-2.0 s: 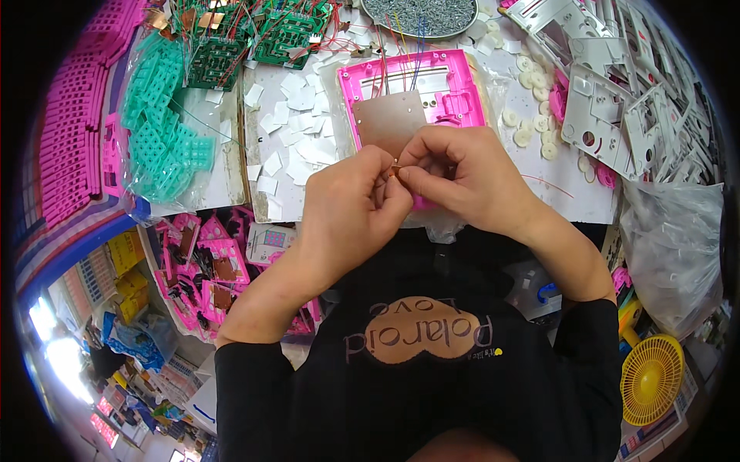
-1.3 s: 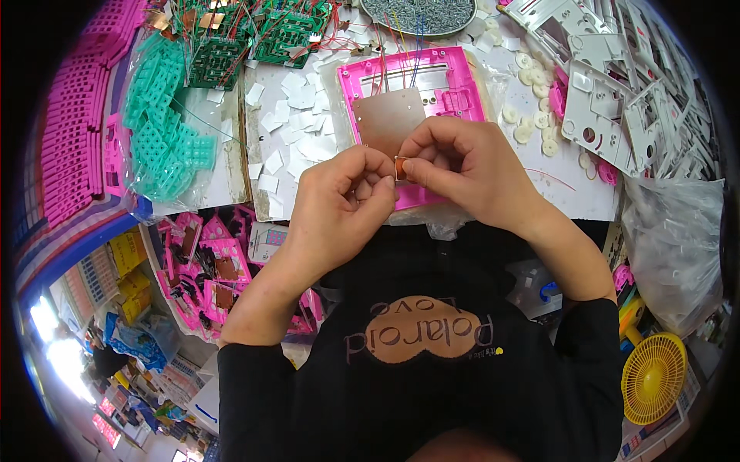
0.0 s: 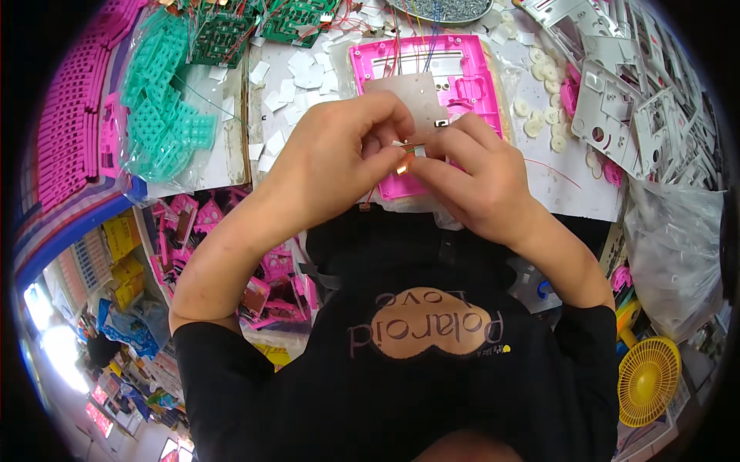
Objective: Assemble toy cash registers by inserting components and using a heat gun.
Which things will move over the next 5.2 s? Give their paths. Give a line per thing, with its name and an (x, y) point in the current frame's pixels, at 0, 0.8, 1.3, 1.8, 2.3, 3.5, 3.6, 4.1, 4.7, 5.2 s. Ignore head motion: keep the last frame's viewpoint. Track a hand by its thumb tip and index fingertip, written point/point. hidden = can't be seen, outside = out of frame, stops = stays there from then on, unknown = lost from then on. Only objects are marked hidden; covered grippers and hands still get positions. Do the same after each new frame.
pink toy register housing with brown circuit board: (425, 113) (429, 117) (438, 107) (437, 107) (434, 101) (434, 104) (428, 103) (428, 100) (442, 122) (433, 120)
small copper-colored wired board: (405, 163) (398, 163) (395, 151) (396, 150) hidden hidden (408, 155) stops
small white backing paper: (400, 144) (384, 126) hidden hidden hidden hidden hidden hidden hidden hidden
left hand: (397, 157)/(398, 137) (367, 121)/(359, 100) (375, 207)/(367, 189) (357, 194)/(376, 158) (428, 155)/(434, 144) (437, 223)/(464, 185) (444, 224)/(475, 180) (441, 218)/(476, 180) (424, 119)/(442, 108) (414, 38)/(413, 27)
right hand: (435, 176)/(423, 164) (439, 188)/(410, 166) (425, 188)/(408, 149) (425, 208)/(410, 152) (452, 181)/(451, 134) (480, 190)/(484, 175) (478, 189)/(483, 173) (490, 183)/(481, 176) (428, 50)/(448, 53) (446, 105)/(431, 91)

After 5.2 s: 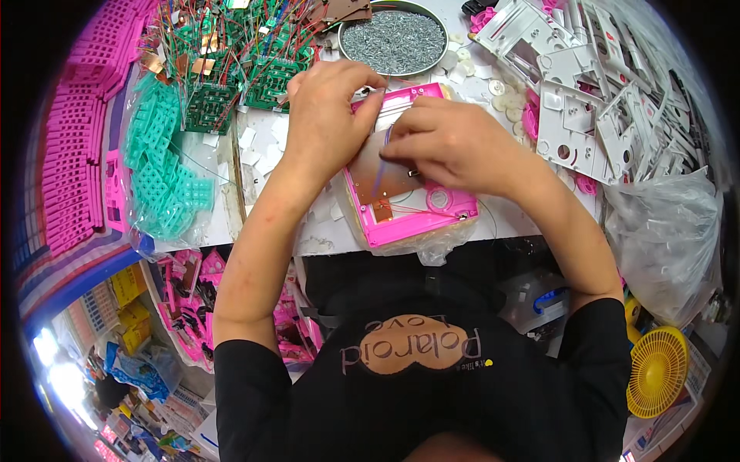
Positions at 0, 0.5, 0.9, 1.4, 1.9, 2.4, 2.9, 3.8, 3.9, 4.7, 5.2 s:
left hand: (378, 94)/(377, 83) (391, 121)/(394, 113) (400, 112)/(402, 104) (400, 128)/(398, 124) (405, 127)/(397, 119) (400, 129)/(395, 122) (403, 116)/(393, 110) (399, 114)/(399, 106) (397, 115)/(398, 107) (372, 103)/(387, 88) (380, 114)/(364, 100)
right hand: (413, 154)/(397, 144) (422, 113)/(421, 107) (421, 159)/(429, 154) (426, 165)/(434, 160) (430, 158)/(437, 153) (434, 155)/(435, 146) (423, 143)/(423, 131) (435, 160)/(430, 145) (435, 160)/(428, 144) (427, 156)/(415, 134) (435, 113)/(429, 85)

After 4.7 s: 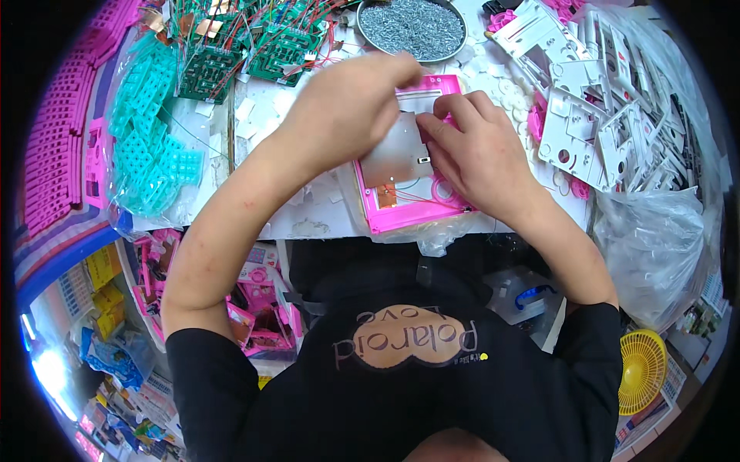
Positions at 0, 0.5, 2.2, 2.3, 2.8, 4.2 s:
left hand: (387, 85)/(404, 72) (391, 98)/(377, 82) (398, 121)/(395, 115) (398, 122)/(395, 116) (399, 125)/(399, 118) (399, 117)/(394, 115)
right hand: (434, 145)/(424, 122) (446, 103)/(443, 75) (452, 136)/(436, 86) (465, 142)/(451, 95) (453, 148)/(444, 117) (433, 170)/(433, 116)

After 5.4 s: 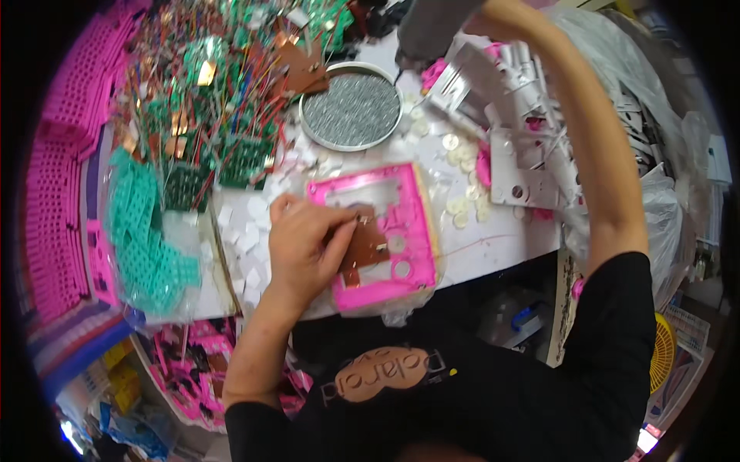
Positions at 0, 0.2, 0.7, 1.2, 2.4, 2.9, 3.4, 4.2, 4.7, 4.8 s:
pink toy register housing with brown circuit board: (372, 237) (373, 237) (376, 234) (374, 236) (369, 250) (371, 258) (373, 252) stops
black plastic component: hidden hidden hidden outside (379, 228) (369, 230) (365, 236) (377, 230) (383, 227) (383, 227)
gray electric screwdriver: (434, 25) (434, 25) (434, 25) (434, 25) (434, 25) (434, 25) (434, 25) (479, 33) (511, 42) (520, 45)
left hand: (352, 224)/(349, 219) (352, 215)/(351, 212) (358, 213)/(356, 211) (342, 204)/(337, 199) (351, 220)/(352, 214) (346, 256)/(355, 227) (366, 214)/(355, 210) (349, 108)/(334, 107) (373, 112)/(355, 118) (378, 186)/(371, 180)
right hand: (476, 40)/(476, 26) (498, 83)/(497, 71) (384, 59)/(375, 29) (416, 8)/outside (390, 238)/(381, 208) (396, 243)/(383, 224) (403, 243)/(391, 224) (399, 244)/(386, 200) unknown

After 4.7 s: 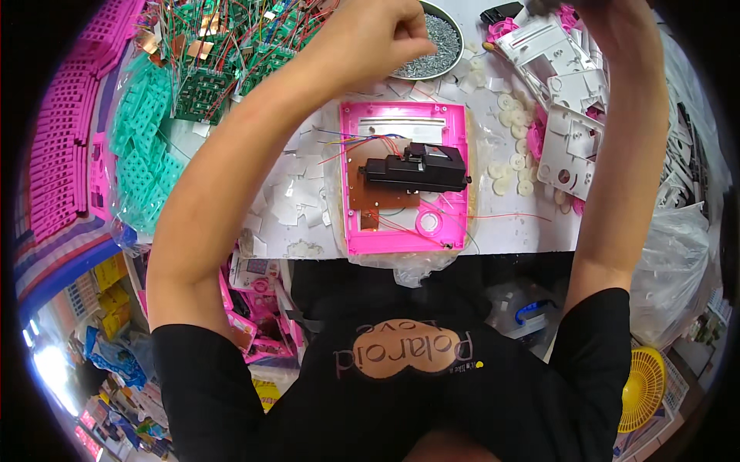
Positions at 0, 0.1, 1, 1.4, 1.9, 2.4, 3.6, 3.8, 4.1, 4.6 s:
pink toy register housing with brown circuit board: (404, 191) (404, 191) (404, 191) (404, 191) (414, 193) (412, 195) (406, 176) stops
black plastic component: (417, 169) (417, 169) (421, 170) (425, 170) (421, 167) (416, 173) (407, 117) stops
gray electric screwdriver: (585, 26) (590, 34) (631, 175) (630, 173) (616, 166) (595, 159) hidden hidden hidden (583, 21)
left hand: (430, 48)/(408, 51) (424, 122)/(417, 112) (401, 156)/(396, 139) (406, 152)/(395, 146) (403, 199)/(405, 155) (403, 197)/(405, 154) (403, 198)/(383, 129) (404, 192)/(389, 122) (402, 183)/(392, 126) (421, 36)/(410, 32)

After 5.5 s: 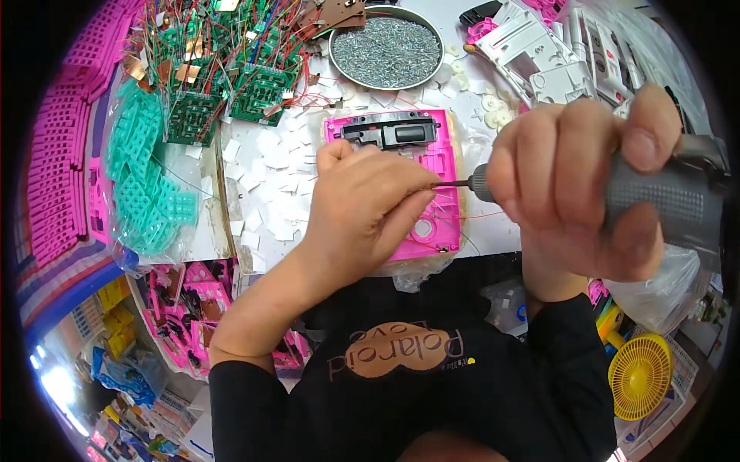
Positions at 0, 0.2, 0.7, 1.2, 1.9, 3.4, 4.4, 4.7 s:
pink toy register housing with brown circuit board: (399, 185) (399, 185) (400, 190) (400, 193) (218, 338) hidden hidden hidden
black plastic component: (390, 131) (390, 131) (411, 130) (422, 138) hidden hidden hidden hidden
gray electric screwdriver: (636, 194) (632, 187) (567, 53) outside outside stops
left hand: (425, 199)/(425, 189) (424, 199)/(427, 187) (401, 147)/(404, 129) (391, 161)/(403, 123) (198, 355)/(207, 353) (402, 255)/(419, 214) (399, 254)/(419, 211) (375, 230)/(382, 187)
right hand: (640, 253)/(648, 176) (626, 263)/(623, 172) (499, 55)/(469, 4) (535, 12)/(469, 10) outside (449, 196)/(449, 166) (542, 168)/(527, 143) (511, 180)/(505, 160)

